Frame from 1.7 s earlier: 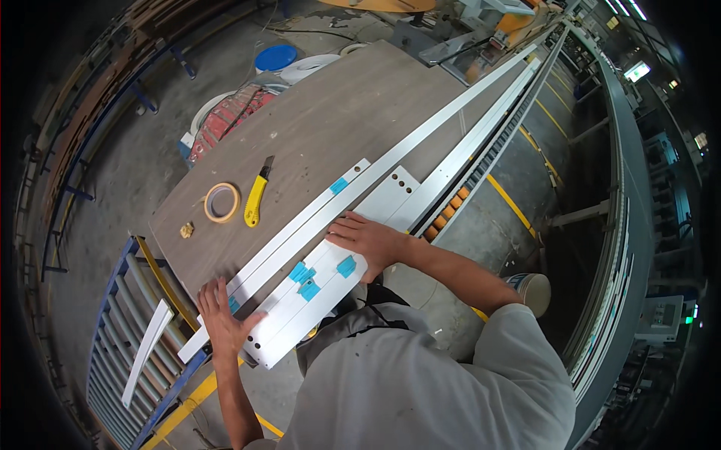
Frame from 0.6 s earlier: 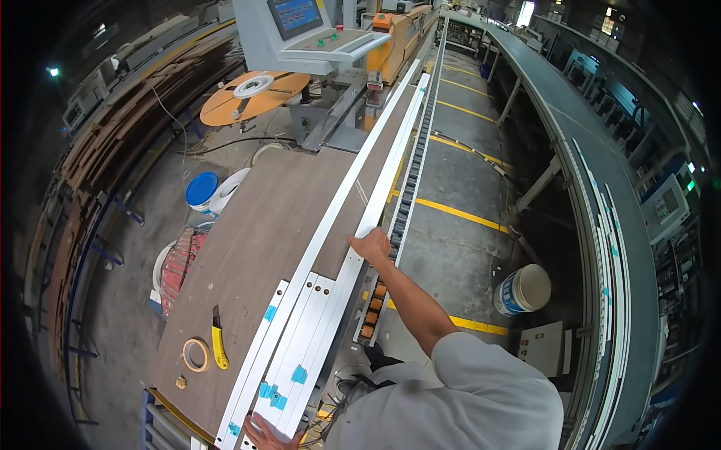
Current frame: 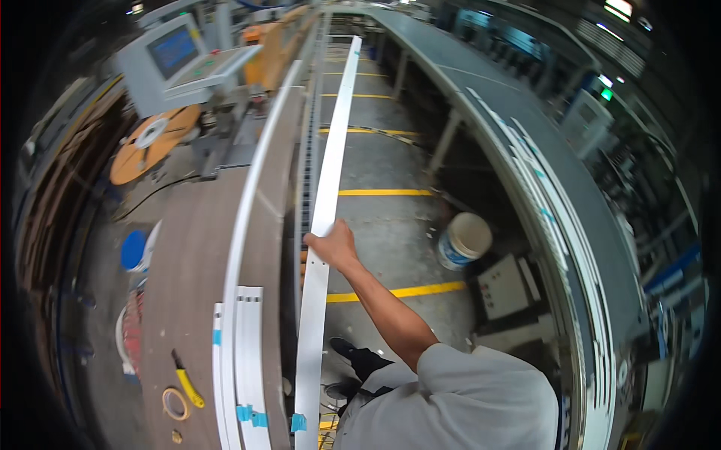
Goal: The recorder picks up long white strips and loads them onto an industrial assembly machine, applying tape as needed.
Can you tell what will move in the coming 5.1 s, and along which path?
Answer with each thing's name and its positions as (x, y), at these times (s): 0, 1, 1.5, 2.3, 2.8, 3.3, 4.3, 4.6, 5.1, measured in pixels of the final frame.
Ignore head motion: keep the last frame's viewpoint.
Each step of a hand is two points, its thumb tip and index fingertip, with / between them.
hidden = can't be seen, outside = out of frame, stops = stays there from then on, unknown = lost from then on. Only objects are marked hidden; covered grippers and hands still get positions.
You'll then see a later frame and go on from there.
long white strip with taped-on pieces: (323, 222) (508, 245) (558, 243) (571, 309) (592, 306) (594, 299) stops
left hand: outside (426, 410)/(417, 410) (484, 369)/(466, 378) (570, 344)/(567, 340) (585, 351)/(577, 353) (575, 433)/(579, 425) (566, 434)/(578, 417) (573, 437)/(582, 426) outside
right hand: (306, 238)/(325, 232) (485, 256)/(489, 255) (499, 386)/(498, 382) outside outside outside outside outside unknown

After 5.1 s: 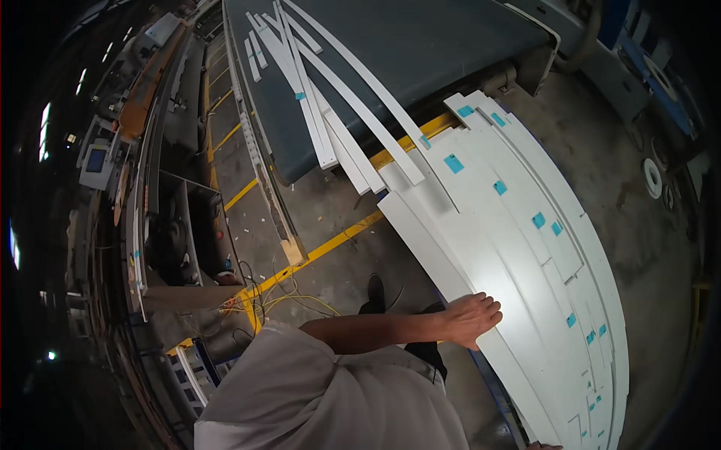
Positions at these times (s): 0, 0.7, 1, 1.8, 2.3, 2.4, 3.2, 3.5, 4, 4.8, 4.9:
long wide white strip: (504, 360) (385, 293) (264, 246) (174, 173) (152, 196) (150, 202) (157, 228) (153, 232) (149, 212) stops
yellow utility knife: hidden (131, 263) (131, 263) (131, 263) (131, 263) (131, 263) (131, 263) (131, 263) (137, 266) (136, 206) (138, 207)
left hand: (476, 341)/(484, 316) (265, 298)/(238, 281) (210, 291)/(192, 285) (188, 287)/(180, 305) (174, 315)/(176, 323) (171, 316)/(172, 323) (170, 301)/(165, 315) (161, 300)/(157, 312) (136, 278)/(134, 282) (156, 308)/(156, 315) (155, 309)/(155, 317)
right hand: (567, 411)/(564, 407) (564, 200)/(557, 195) (421, 126)/(425, 126) (169, 158)/(171, 161) (150, 204)/(154, 208) (149, 209)/(154, 213) (150, 220)/(156, 219) (142, 230)/(142, 226) (139, 271)/(139, 266) (143, 204)/(141, 206) (145, 203)/(142, 208)

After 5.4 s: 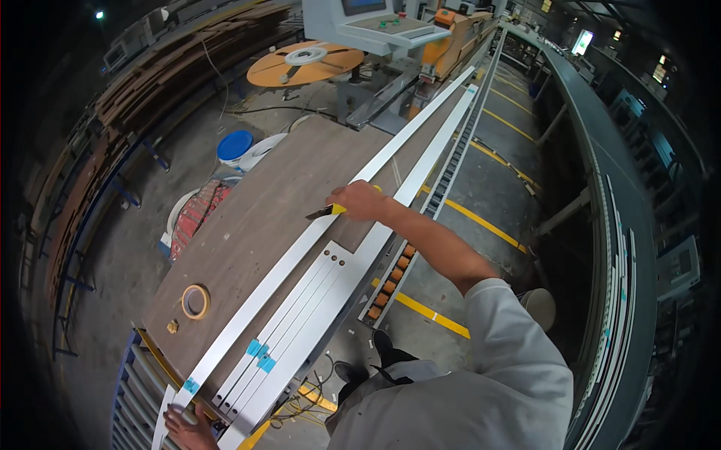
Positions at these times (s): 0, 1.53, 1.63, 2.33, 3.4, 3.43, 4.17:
long narrow white strip: (321, 225) (564, 362) (570, 370) (589, 417) (606, 444) (606, 444) hidden
yellow utility knife: (338, 208) (556, 350) (567, 355) outside outside outside (473, 435)
left hand: (188, 408)/(167, 411) outside outside outside outside outside outside/(334, 449)
right hand: (345, 211)/(331, 205) (551, 349)/(549, 338) (557, 355)/(562, 341) outside outside outside (460, 431)/(464, 420)

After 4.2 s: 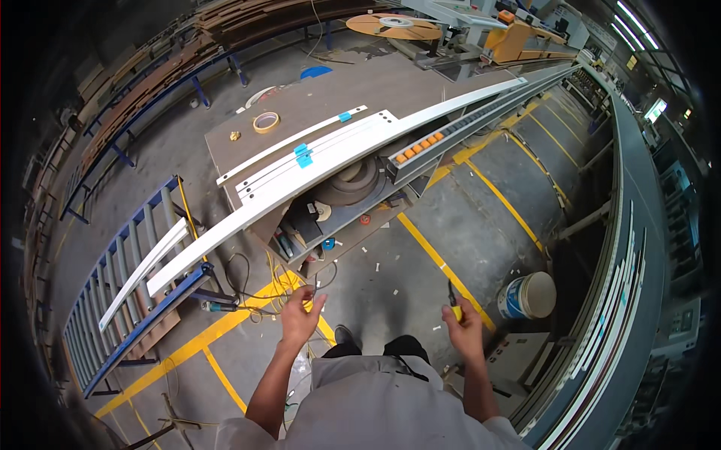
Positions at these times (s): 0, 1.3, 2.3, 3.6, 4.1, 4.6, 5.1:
long wide white strip: (363, 144) (363, 144) (417, 143) (406, 172) stops
yellow utility knife: (456, 308) (402, 101) (394, 91) stops
short white strip with holes: (315, 143) (315, 143) (315, 143) (334, 147) (346, 142) (383, 122) (437, 104)
short white strip with holes: (322, 154) (322, 154) (322, 154) (322, 154) (344, 168) (338, 169) (338, 169)
left hand: (322, 298)/(310, 291) (372, 165)/(344, 139) (381, 161)/(355, 131) (256, 204)/(248, 205) (264, 186)/(258, 187) (312, 155)/(309, 152) (385, 121)/(382, 122)
right hand: (443, 307)/(450, 300) (405, 109)/(402, 101) (438, 131)/(431, 110) (404, 123)/(406, 118) (408, 116)/(414, 113) (428, 110)/(426, 99) (447, 109)/(445, 100)

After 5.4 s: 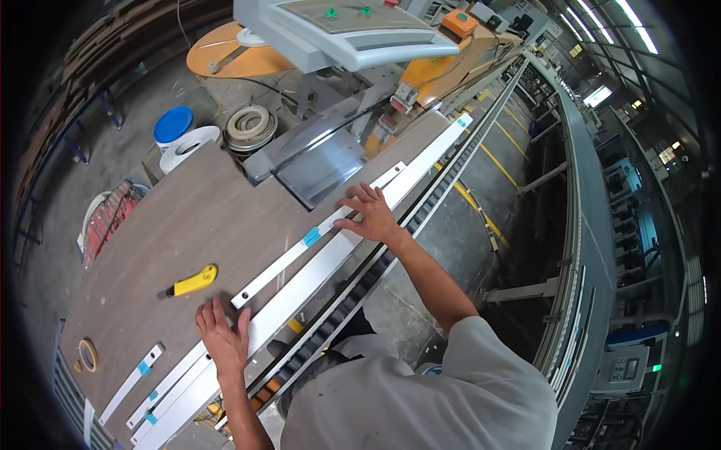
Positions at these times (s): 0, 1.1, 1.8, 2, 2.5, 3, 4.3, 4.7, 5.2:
short white strip with holes: (324, 227) (416, 152) (428, 141) stops
short white strip with holes: (171, 378) (171, 378) (171, 378) (171, 378) (171, 378) (171, 378) (209, 330) (276, 270) (307, 246)
left hand: (245, 313)/(220, 301) (371, 229)/(354, 199) (390, 212)/(372, 184) (391, 211)/(373, 182) (391, 211)/(374, 183) (384, 219)/(350, 194) (206, 355)/(188, 346) (257, 295)/(249, 278) (289, 273)/(285, 258)
right hand: (339, 224)/(343, 204) (422, 150)/(422, 139) (432, 141)/(431, 131) (432, 140)/(432, 130) (432, 140)/(432, 131) (444, 131)/(444, 122) (293, 258)/(283, 249) (387, 182)/(388, 167) (407, 178)/(406, 166)

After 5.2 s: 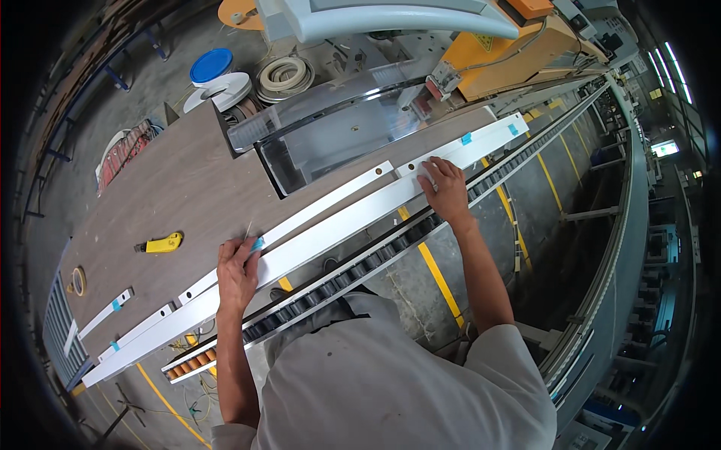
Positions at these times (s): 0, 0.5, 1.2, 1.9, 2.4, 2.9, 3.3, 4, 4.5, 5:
short white strip with holes: (456, 145) (456, 145) (431, 155) stops
short white strip with holes: (282, 229) (287, 233) (247, 257) stops
short white strip with holes: (103, 315) (103, 315) (103, 315) (103, 315) (103, 315) (103, 315) (101, 321) (88, 361) stops
left hand: (253, 256)/(252, 240) (271, 262)/(257, 242) (159, 333)/(140, 331) (111, 348)/(105, 351) (112, 350)/(106, 350) (101, 342)/(93, 339) (108, 324)/(103, 315) (93, 364)/(89, 355) stops
right hand: (423, 179)/(426, 165) (421, 179)/(424, 163) (323, 217)/(318, 204) (194, 324)/(182, 294) (203, 315)/(195, 286) (175, 290)/(168, 271) (136, 298)/(131, 285) (113, 355)/(107, 338) (116, 358)/(109, 342) (113, 353)/(108, 342)

